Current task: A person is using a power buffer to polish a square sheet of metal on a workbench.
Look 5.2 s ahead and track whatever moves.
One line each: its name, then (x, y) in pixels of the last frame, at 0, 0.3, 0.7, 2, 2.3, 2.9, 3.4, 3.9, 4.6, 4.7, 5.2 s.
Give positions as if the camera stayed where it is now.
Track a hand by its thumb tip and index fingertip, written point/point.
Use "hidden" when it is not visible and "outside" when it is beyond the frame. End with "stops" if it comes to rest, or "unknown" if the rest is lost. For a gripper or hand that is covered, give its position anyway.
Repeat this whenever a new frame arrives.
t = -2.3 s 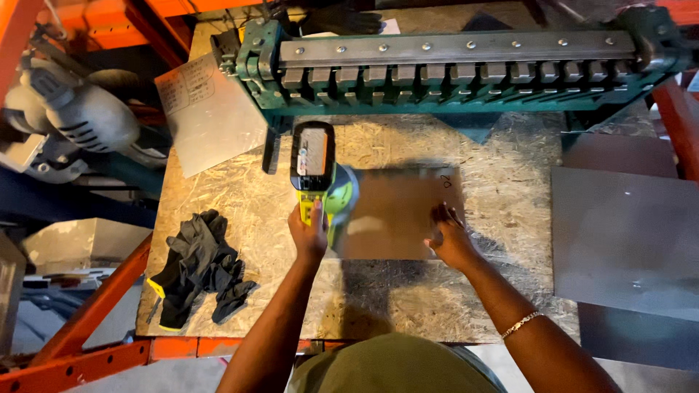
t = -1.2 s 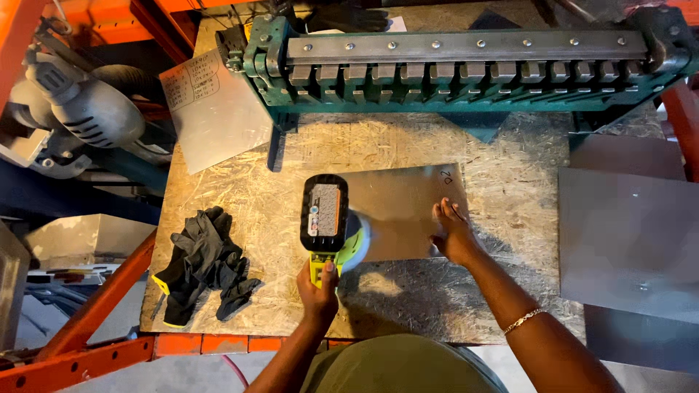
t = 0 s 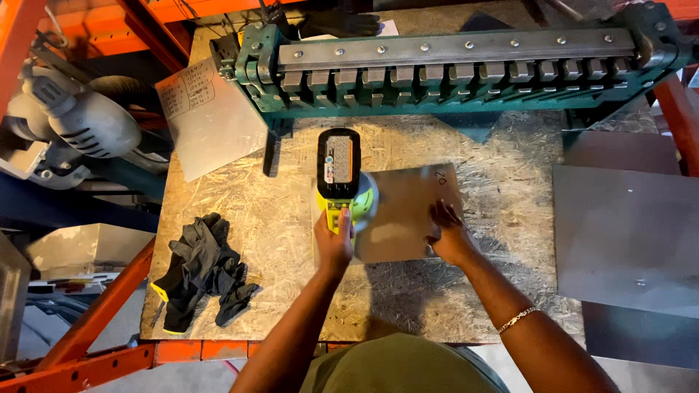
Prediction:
lime green and black cordless power buffer: (343, 188) (342, 216) (334, 240) (356, 226) (365, 227) (343, 175) (326, 203) (326, 237) (321, 177) (322, 175) (352, 172)
left hand: (347, 210)/(350, 222) (345, 244)/(348, 254) (334, 274)/(336, 285) (354, 256)/(355, 267) (367, 257)/(370, 267) (345, 193)/(347, 206) (329, 227)/(333, 240) (326, 271)/(330, 279) (330, 193)/(333, 201) (331, 191)/(334, 199) (361, 192)/(359, 198)

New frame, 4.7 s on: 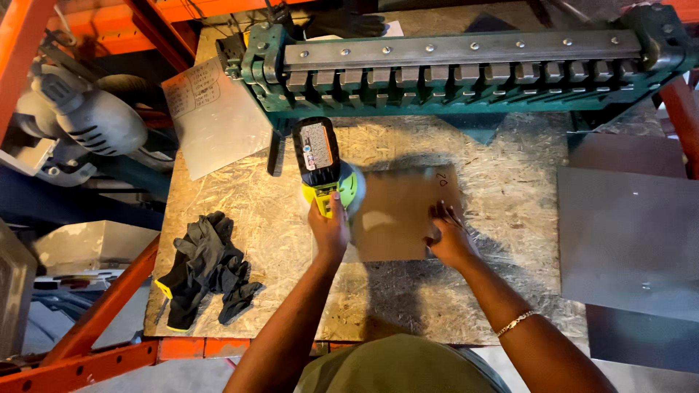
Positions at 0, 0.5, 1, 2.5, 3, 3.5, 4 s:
lime green and black cordless power buffer: (325, 176) (356, 173) (370, 174) (409, 171) (378, 178) (315, 183) (329, 180)
left hand: (335, 191)/(338, 200) (364, 193)/(363, 199) (379, 192)/(374, 198) (418, 191)/(412, 197) (392, 203)/(385, 209) (318, 204)/(320, 214) (333, 202)/(335, 212)
right hand: (424, 242)/(430, 208) (425, 243)/(430, 208) (425, 241)/(431, 208) (423, 244)/(446, 209) (424, 241)/(446, 207) (426, 244)/(446, 211) (421, 243)/(447, 203)

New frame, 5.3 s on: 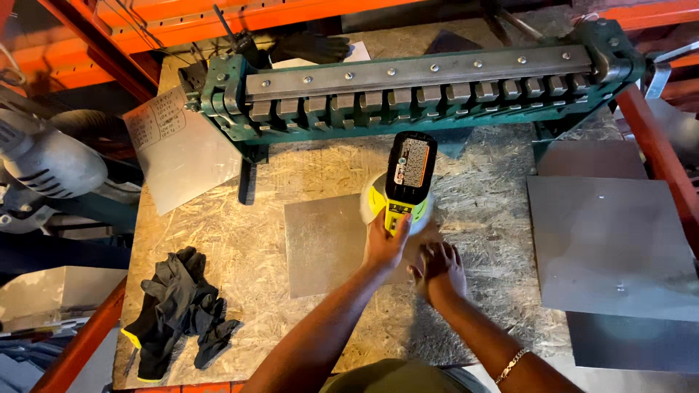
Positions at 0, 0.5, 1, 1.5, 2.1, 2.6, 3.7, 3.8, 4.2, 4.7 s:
lime green and black cordless power buffer: (403, 190) (378, 204) (306, 222) (295, 224) (351, 206) (397, 201) (317, 235) (303, 239) (276, 250) (318, 237)
left hand: (416, 213)/(410, 218) (386, 234)/(382, 239) (308, 251)/(311, 259) (299, 250)/(303, 259) (359, 231)/(358, 237) (397, 230)/(401, 225) (314, 263)/(318, 273) (300, 268)/(305, 278) (276, 275)/(282, 283) (320, 265)/(321, 275)
right hand: (411, 268)/(420, 247) (413, 270)/(422, 249) (411, 272)/(421, 256) (407, 274)/(419, 256) (409, 273)/(421, 251) (411, 278)/(427, 254) (408, 277)/(418, 273) (410, 276)/(421, 273) (409, 281)/(418, 276) (413, 289)/(414, 270)

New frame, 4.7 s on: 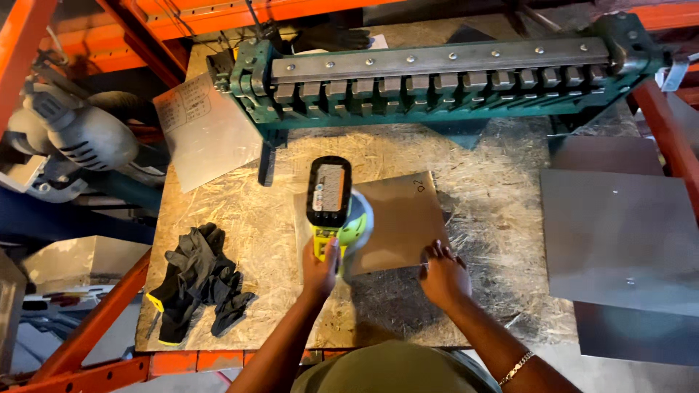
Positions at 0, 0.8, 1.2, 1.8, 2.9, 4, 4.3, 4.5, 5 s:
lime green and black cordless power buffer: (334, 213) (400, 189) (419, 189) (435, 202) (448, 220) (422, 208) (420, 237) (427, 226) (409, 188)
left hand: (335, 239)/(336, 248) (404, 214)/(401, 222) (423, 212)/(419, 218) (430, 243)/(433, 242) (332, 260)/(322, 228) stops
right hand: (423, 268)/(425, 251) (423, 273)/(426, 250) (426, 279)/(428, 252) (430, 220)/(428, 217) (459, 247)/(461, 262) (431, 235)/(433, 250) (429, 268)/(435, 280) (435, 257)/(439, 269) (413, 209)/(419, 228)

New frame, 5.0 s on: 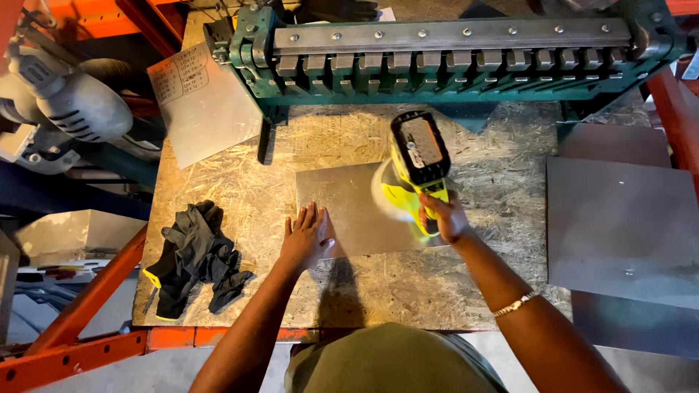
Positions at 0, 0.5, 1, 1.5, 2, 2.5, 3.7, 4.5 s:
lime green and black cordless power buffer: (415, 172) (381, 205) (432, 217) (424, 181) (370, 188) (416, 214) (359, 186) (342, 175)
left hand: (332, 242)/(323, 210) (332, 242)/(323, 208) (333, 242)/(325, 208) (333, 241)/(325, 208) (322, 233)/(325, 207) (320, 241)/(326, 206) (322, 244)/(317, 247) (321, 243)/(318, 247)
right hand: (418, 194)/(424, 214) (390, 232)/(400, 246) (442, 250)/(445, 262) (430, 202)/(434, 220) (374, 209)/(387, 227) (429, 247)/(436, 243) (363, 214)/(372, 224) (345, 203)/(358, 218)

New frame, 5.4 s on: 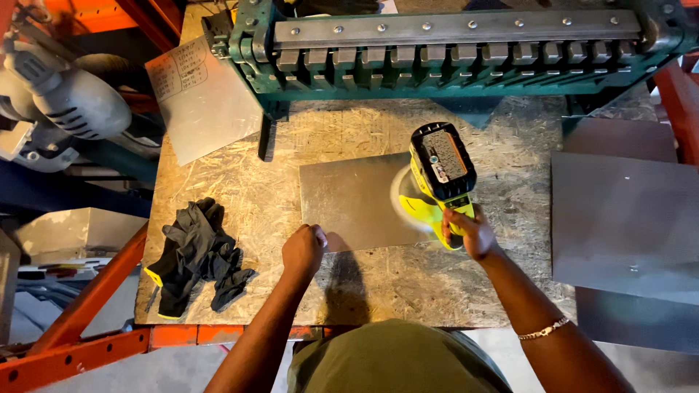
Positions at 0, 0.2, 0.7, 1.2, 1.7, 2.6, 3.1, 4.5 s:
lime green and black cordless power buffer: (436, 183) (423, 181) (350, 186) (330, 181) (420, 175) (385, 205) (387, 172) (433, 199)
left hand: (323, 241)/(322, 245) (322, 241)/(323, 246) (335, 260)/(329, 247) (341, 268)/(327, 252) (345, 265)/(329, 254) (348, 272)/(329, 259) (348, 271)/(329, 256) (353, 274)/(331, 252)
right hand: (443, 210)/(445, 225) (427, 209)/(433, 225) (356, 212)/(368, 220) (335, 208)/(349, 217) (431, 200)/(433, 208) (395, 239)/(402, 248) (392, 193)/(399, 201) (443, 230)/(443, 239)

